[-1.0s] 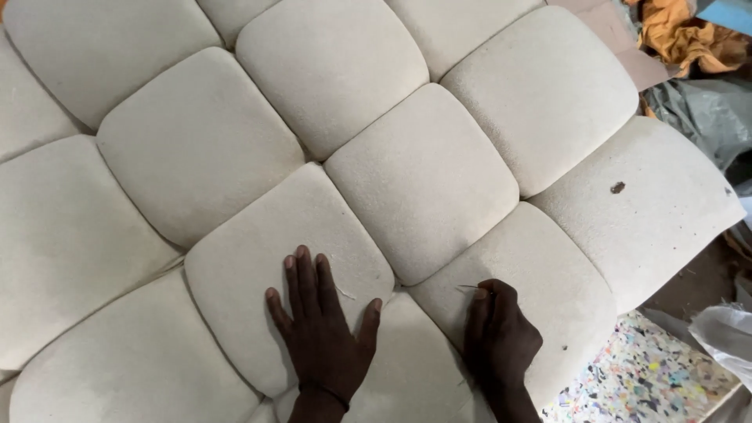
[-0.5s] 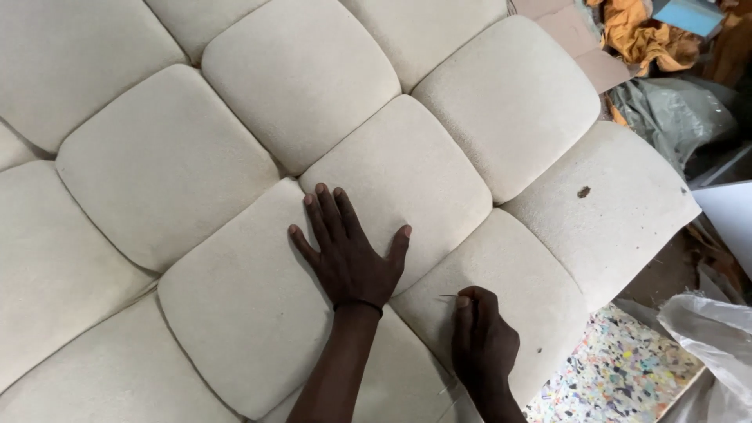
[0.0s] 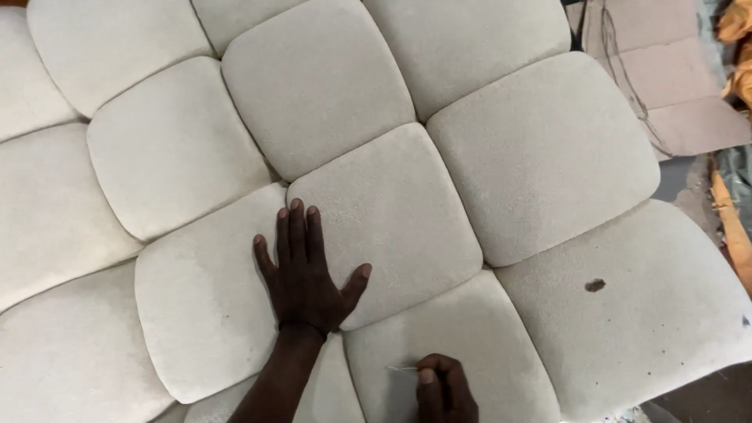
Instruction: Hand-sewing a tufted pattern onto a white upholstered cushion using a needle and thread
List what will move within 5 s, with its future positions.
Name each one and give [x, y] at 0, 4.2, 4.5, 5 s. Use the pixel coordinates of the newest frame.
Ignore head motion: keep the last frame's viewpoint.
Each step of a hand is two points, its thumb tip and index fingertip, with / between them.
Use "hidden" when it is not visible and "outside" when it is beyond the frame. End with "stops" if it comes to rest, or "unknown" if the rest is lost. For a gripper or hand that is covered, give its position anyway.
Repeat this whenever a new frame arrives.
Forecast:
needle with white thread: [405, 369] hidden outside [155, 422]
left hand: [366, 262]/[312, 210] outside outside outside

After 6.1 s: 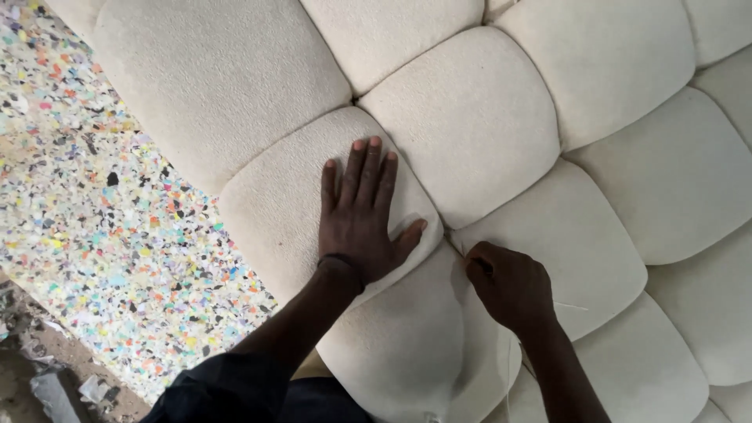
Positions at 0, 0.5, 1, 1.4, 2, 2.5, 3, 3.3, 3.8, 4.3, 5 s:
needle with white thread: [459, 253] [458, 237] [433, 215] [394, 187] outside outside outside [255, 90] [390, 162] stops
black-handled scissors: hidden hidden hidden hidden hidden outside outside [438, 49] [511, 278] [516, 275] [507, 296]
left hand: [422, 226]/[392, 155] [425, 223]/[394, 154] [423, 208]/[401, 160] [391, 179]/[402, 175] outside outside outside outside [390, 168]/[373, 174] [392, 163]/[377, 169] [393, 161]/[378, 163]
right hand: [471, 256]/[467, 256] [458, 242]/[463, 233] [441, 221]/[434, 217] [389, 200]/[395, 193] outside outside outside [502, 23]/[519, 16] [501, 268]/[502, 261] [499, 279]/[519, 249] [530, 285]/[508, 240]

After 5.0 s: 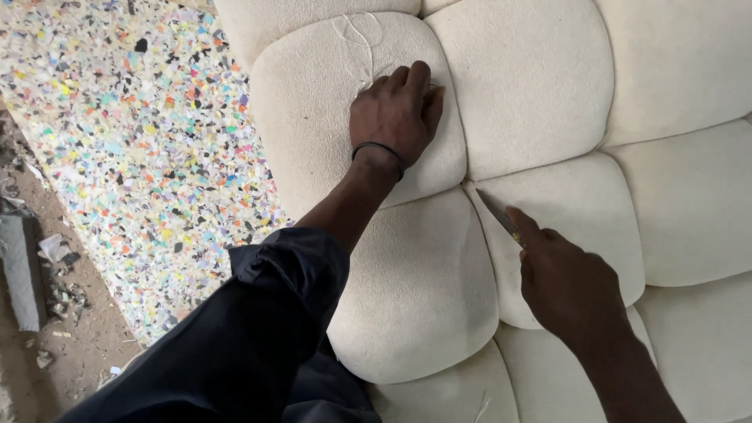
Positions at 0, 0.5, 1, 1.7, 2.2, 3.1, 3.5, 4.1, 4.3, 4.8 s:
black-handled scissors: [515, 233] [484, 196] [493, 188] [517, 178] [500, 187] [494, 181] [498, 182] [499, 177] [498, 176] [474, 175]
right hand: [529, 253]/[522, 205] [516, 211]/[475, 185] [526, 195]/[477, 183] [544, 183]/[505, 195] [528, 187]/[482, 181] [534, 183]/[482, 180] [517, 181]/[482, 174] [506, 180]/[485, 176] [504, 179]/[483, 178] [504, 170]/[480, 179]

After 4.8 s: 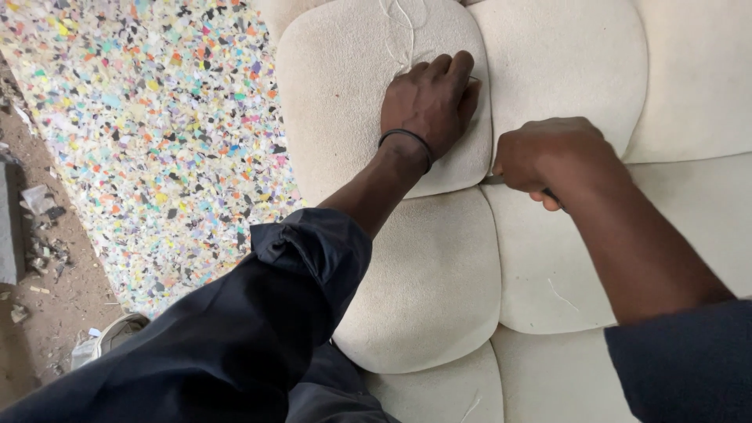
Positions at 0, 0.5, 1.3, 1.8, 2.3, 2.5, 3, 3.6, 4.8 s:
black-handled scissors: [502, 180] [530, 182] [513, 209] [494, 233] [505, 228] [495, 204] [499, 223] [492, 218] [493, 220]
right hand: [536, 178]/[506, 184] [576, 193]/[513, 190] [535, 222]/[498, 202] [505, 248]/[497, 207] [515, 230]/[495, 199] [512, 234]/[491, 196] [510, 233]/[501, 196] [504, 236]/[488, 208] [503, 229]/[494, 206]

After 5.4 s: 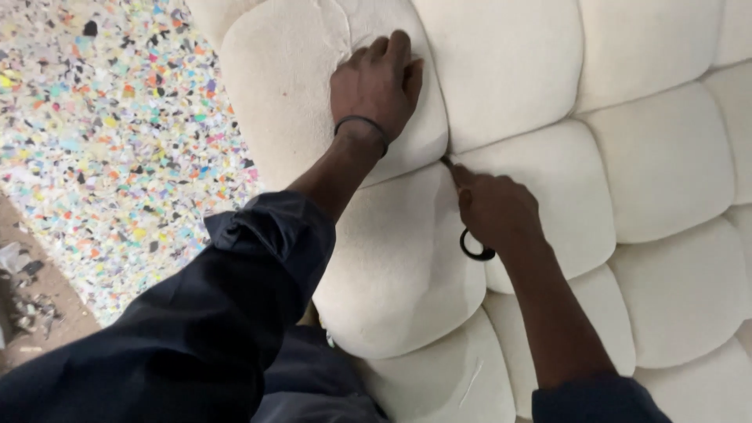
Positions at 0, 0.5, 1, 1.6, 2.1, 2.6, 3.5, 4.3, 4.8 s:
needle with white thread: [417, 60] [423, 65] [422, 65] [422, 61] [419, 62] [412, 65] [441, 233] [506, 369] [638, 394]
black-handled scissors: [459, 186] [492, 192] [475, 162] [494, 157] [551, 230] [568, 266] stops
left hand: [417, 66]/[405, 64] [417, 67]/[405, 69] [416, 68]/[405, 66] [418, 65]/[406, 66] [418, 66]/[405, 68] [418, 60]/[399, 66] [452, 204]/[461, 223] [413, 308]/[412, 283] [317, 105]/[272, 129]
right hand: [476, 192]/[460, 171] [500, 196]/[501, 194] [521, 157]/[511, 176] [492, 170]/[494, 177] [539, 234]/[543, 227] [495, 234]/[503, 216] [450, 239]/[447, 219] [562, 325]/[552, 334] [608, 378]/[614, 375]

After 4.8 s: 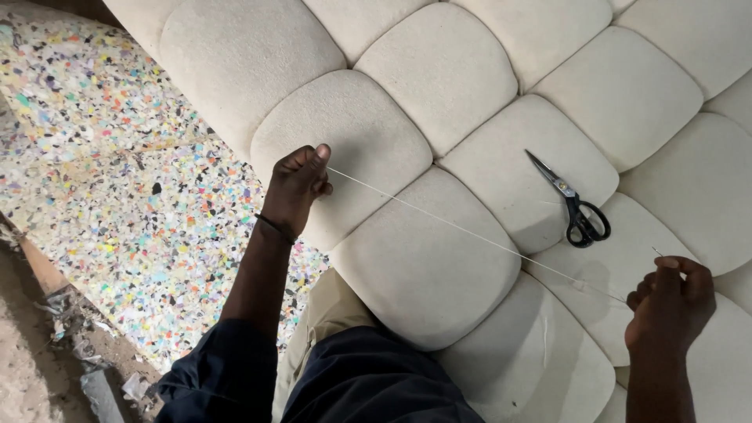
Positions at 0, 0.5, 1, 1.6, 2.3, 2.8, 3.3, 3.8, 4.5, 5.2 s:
needle with white thread: [658, 253] [506, 232] [453, 147] [448, 154] [441, 145] [444, 150] [450, 155] [443, 158] stops
left hand: [328, 150]/[305, 179] [448, 214]/[445, 196] [466, 227]/[433, 175] [433, 184]/[436, 160] [449, 185]/[437, 173] [465, 205]/[431, 163] [472, 202]/[431, 155] [470, 201]/[437, 164] [466, 197]/[436, 163] [464, 197]/[439, 155]
right hand: [660, 272]/[662, 266] [726, 216]/[724, 214] [470, 149]/[467, 148] [465, 153]/[466, 161] [448, 150]/[458, 162] [455, 147]/[465, 155] [454, 156]/[453, 158] [451, 151]/[447, 159] [448, 149]/[448, 161] [453, 154]/[456, 169]

